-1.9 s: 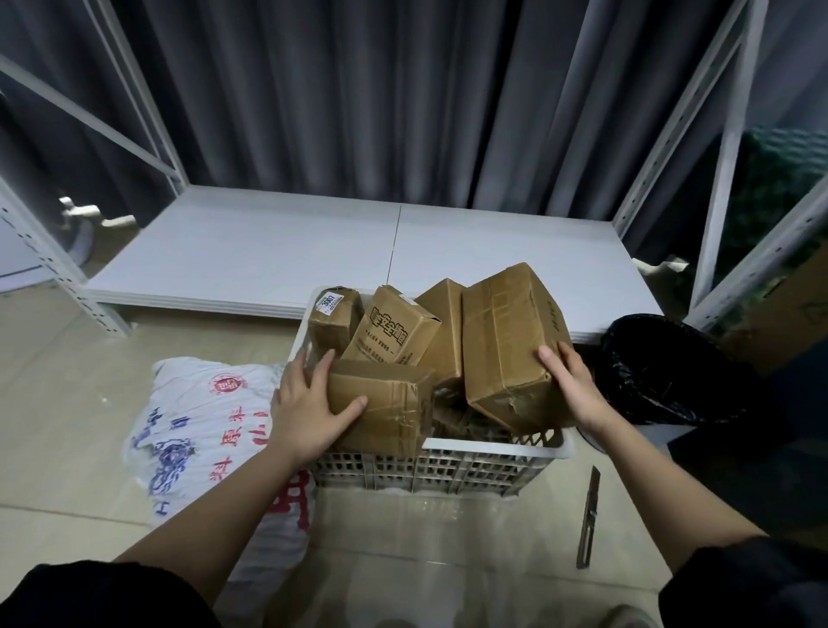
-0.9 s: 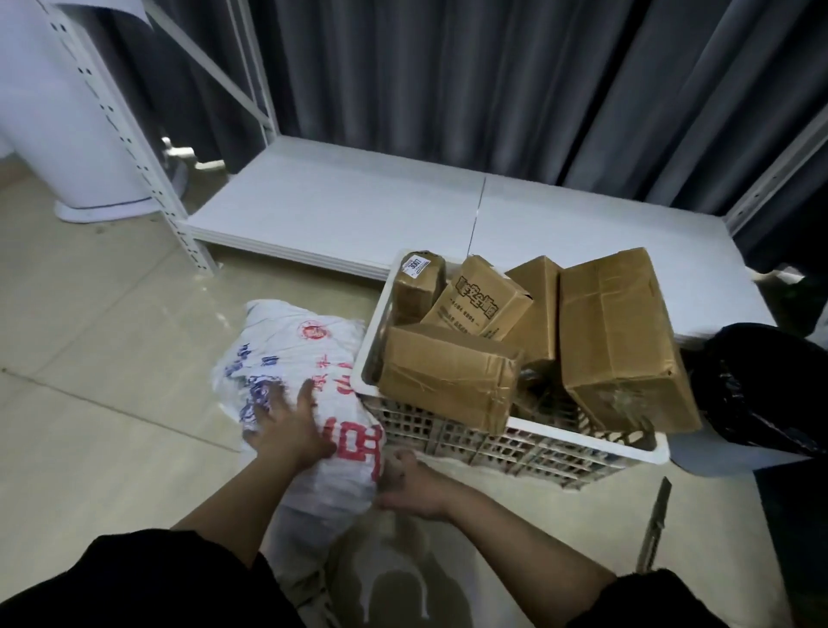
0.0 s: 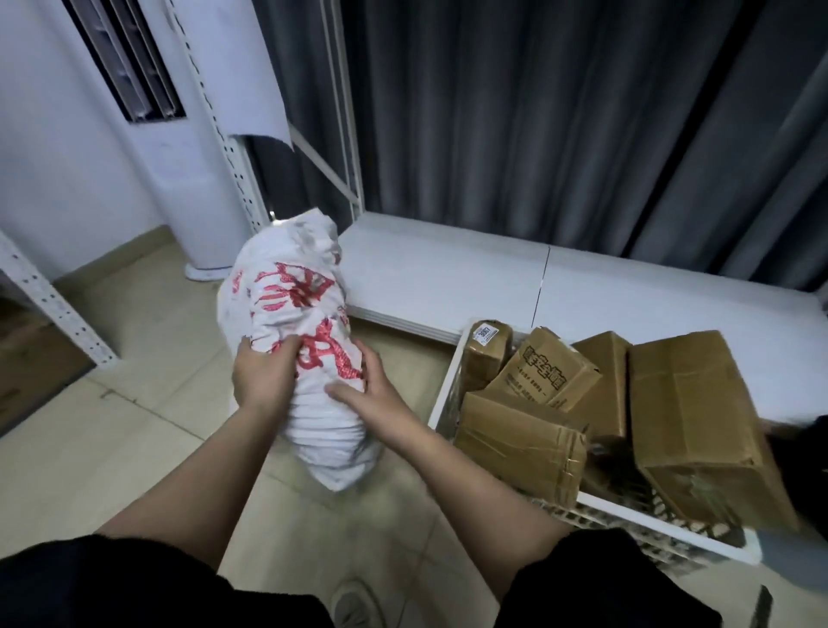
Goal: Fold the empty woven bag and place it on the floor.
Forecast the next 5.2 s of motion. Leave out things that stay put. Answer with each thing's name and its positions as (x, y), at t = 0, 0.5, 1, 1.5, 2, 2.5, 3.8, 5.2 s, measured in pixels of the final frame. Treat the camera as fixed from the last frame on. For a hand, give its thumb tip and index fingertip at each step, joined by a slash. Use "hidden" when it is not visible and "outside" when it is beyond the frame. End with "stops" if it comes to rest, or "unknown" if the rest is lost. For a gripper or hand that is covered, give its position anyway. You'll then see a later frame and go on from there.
white woven bag with red and blue print: (300, 347) (368, 102) (319, 5) (320, 202) (273, 269) (333, 221) (437, 305) (495, 323)
left hand: (299, 329)/(274, 330) (225, 76)/(287, 110) outside outside (73, 14)/(146, 133) (135, 194)/(121, 227) outside outside
right hand: (326, 389)/(348, 347) (468, 172)/(428, 212) (516, 180)/(531, 165) (455, 143)/(394, 242) (462, 70)/(442, 59) outside outside outside/(716, 29)

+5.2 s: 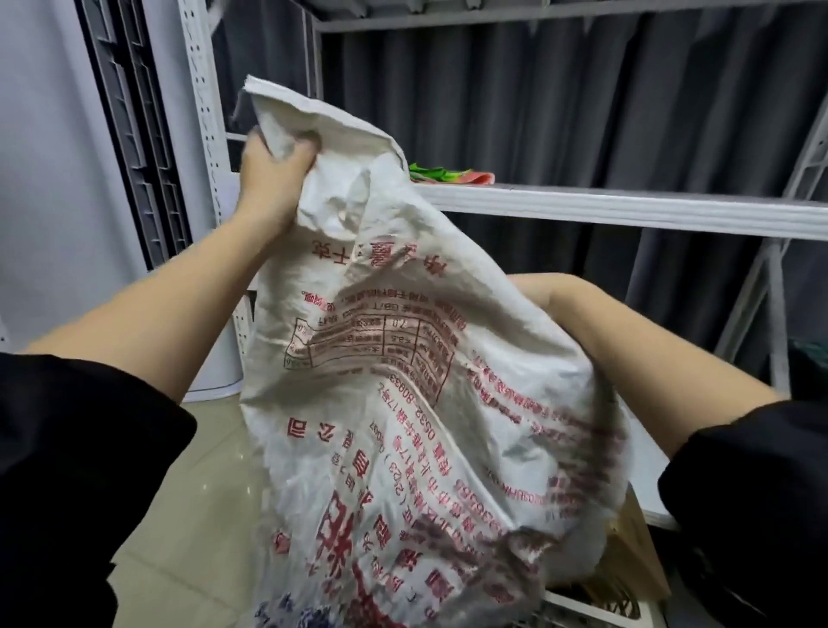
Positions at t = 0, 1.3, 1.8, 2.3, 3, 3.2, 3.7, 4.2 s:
white woven bag with red and blue print: (408, 414) (379, 419) (388, 421) (333, 468) (337, 458) (326, 469) (334, 464) (352, 448)
left hand: (312, 138)/(291, 129) (180, 194)/(163, 209) (161, 206)/(176, 227) (100, 221)/(112, 230) (230, 381)/(232, 384) (189, 368)/(177, 364) (132, 358)/(134, 362) (153, 325)/(142, 329)
right hand: (468, 306)/(462, 319) (577, 288)/(608, 287) (633, 259)/(652, 269) (476, 472)/(493, 497) (469, 399)/(465, 410) (473, 381)/(472, 378) (499, 354)/(499, 354) (511, 342)/(514, 340)

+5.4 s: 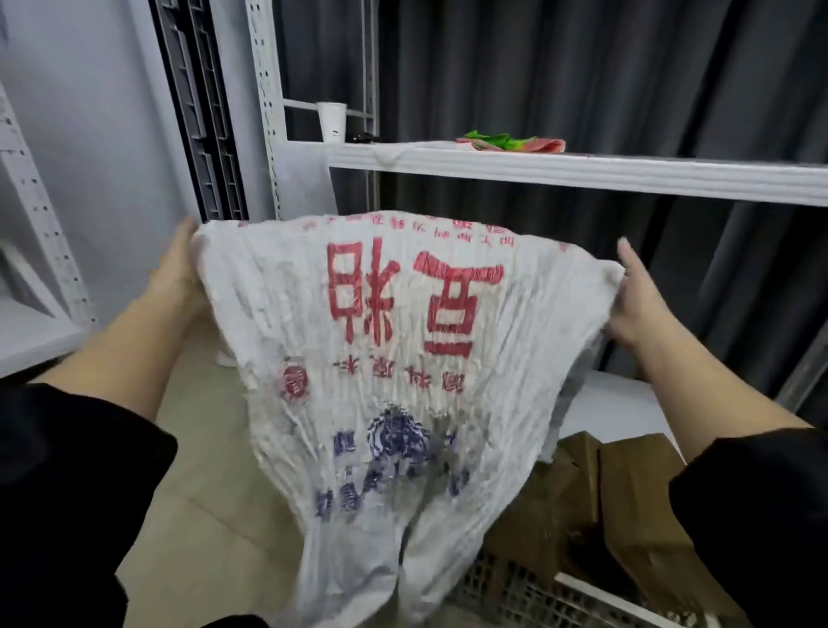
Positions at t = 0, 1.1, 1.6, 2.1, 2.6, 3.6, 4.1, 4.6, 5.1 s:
white woven bag with red and blue print: (395, 375) (407, 332) (413, 360) (418, 331) (401, 359) (401, 356) (468, 377) (478, 351) (423, 398)
left hand: (212, 226)/(241, 236) (266, 195)/(237, 169) (230, 198)/(237, 188) (360, 199)/(354, 134) (407, 208)/(350, 149) (304, 193)/(310, 182) (379, 271)/(402, 298) (433, 303)/(425, 296) (356, 286)/(355, 293)
right hand: (598, 244)/(570, 260) (591, 207)/(611, 188) (602, 207)/(607, 200) (491, 218)/(520, 159) (407, 264)/(424, 224) (486, 306)/(501, 273) (531, 278)/(520, 277) (540, 265)/(530, 270) (564, 264)/(541, 293)

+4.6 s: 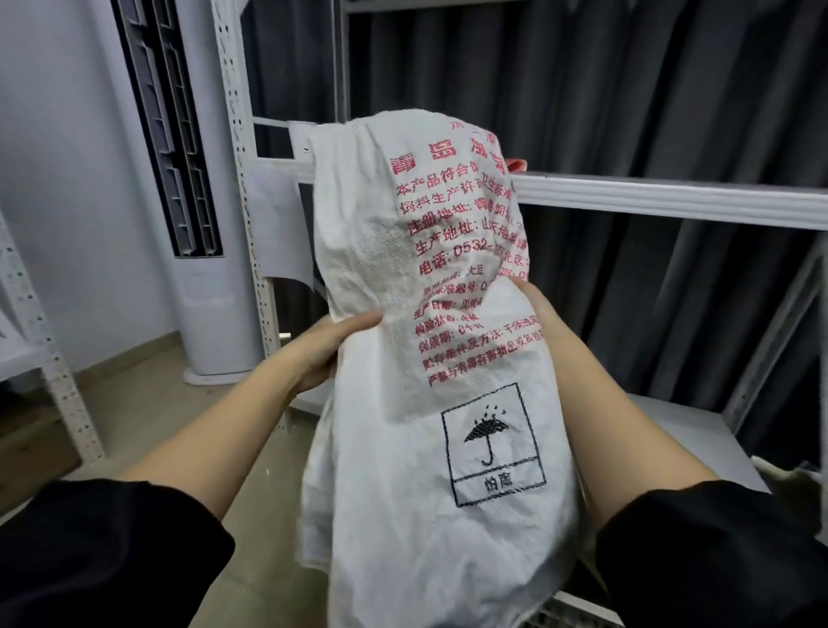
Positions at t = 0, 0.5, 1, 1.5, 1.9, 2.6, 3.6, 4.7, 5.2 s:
white woven bag with red and blue print: (440, 363) (390, 410) (395, 410) (361, 439) (395, 441) (391, 360) (411, 422) (321, 396) (295, 514)
left hand: (393, 317)/(389, 310) (322, 301)/(321, 308) (322, 322)/(316, 317) (361, 286)/(365, 270) (377, 290)/(383, 274) (396, 333)/(385, 275) (346, 368)/(362, 376) (265, 389)/(248, 365) (251, 477)/(239, 470)
right hand: (497, 279)/(487, 285) (520, 278)/(501, 306) (522, 318)/(517, 304) (388, 388)/(390, 299) (414, 355)/(428, 361) (465, 313)/(463, 318) (494, 328)/(474, 332) (375, 387)/(395, 345) (346, 482)/(355, 446)

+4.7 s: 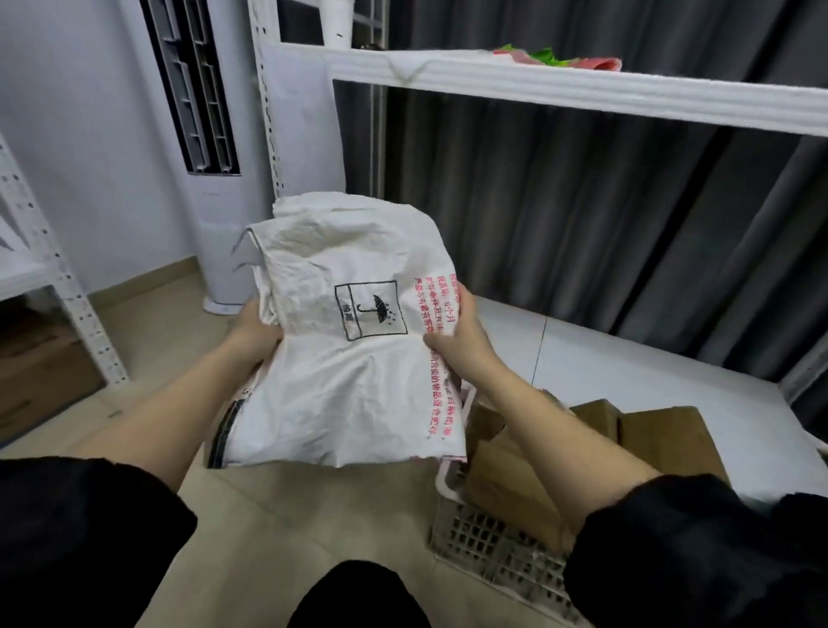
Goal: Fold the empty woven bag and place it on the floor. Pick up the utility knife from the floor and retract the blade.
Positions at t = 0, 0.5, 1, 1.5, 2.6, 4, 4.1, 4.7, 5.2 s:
white woven bag with red and blue print: (352, 337) (319, 451) (334, 475) (330, 472) (341, 467) stops
left hand: (298, 327)/(276, 297) (277, 415)/(265, 407) (317, 442)/(303, 417) (329, 482)/(315, 459) (336, 451)/(332, 453) outside outside outside outside
right hand: (428, 334)/(452, 285) (376, 428)/(386, 392) (348, 484)/(350, 454) (340, 481)/(347, 450) (375, 464)/(371, 460) outside outside outside outside

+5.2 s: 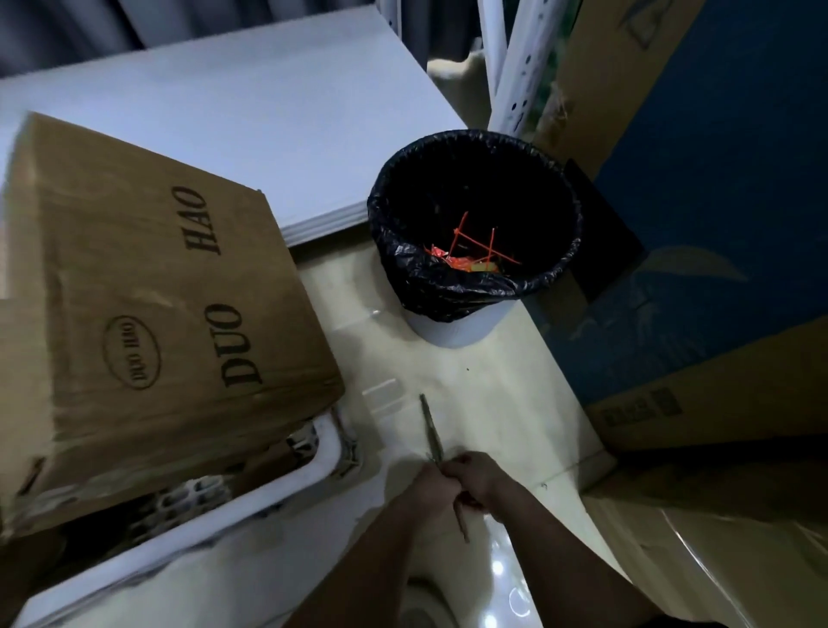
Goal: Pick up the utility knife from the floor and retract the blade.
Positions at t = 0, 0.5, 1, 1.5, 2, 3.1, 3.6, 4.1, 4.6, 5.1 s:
metal utility knife: (441, 464) (423, 427) hidden hidden hidden hidden hidden hidden (193, 37) (283, 133)
left hand: (457, 478)/(467, 485) (466, 458)/(456, 486) unknown
right hand: (440, 463)/(451, 479) (425, 417)/(422, 432) unknown

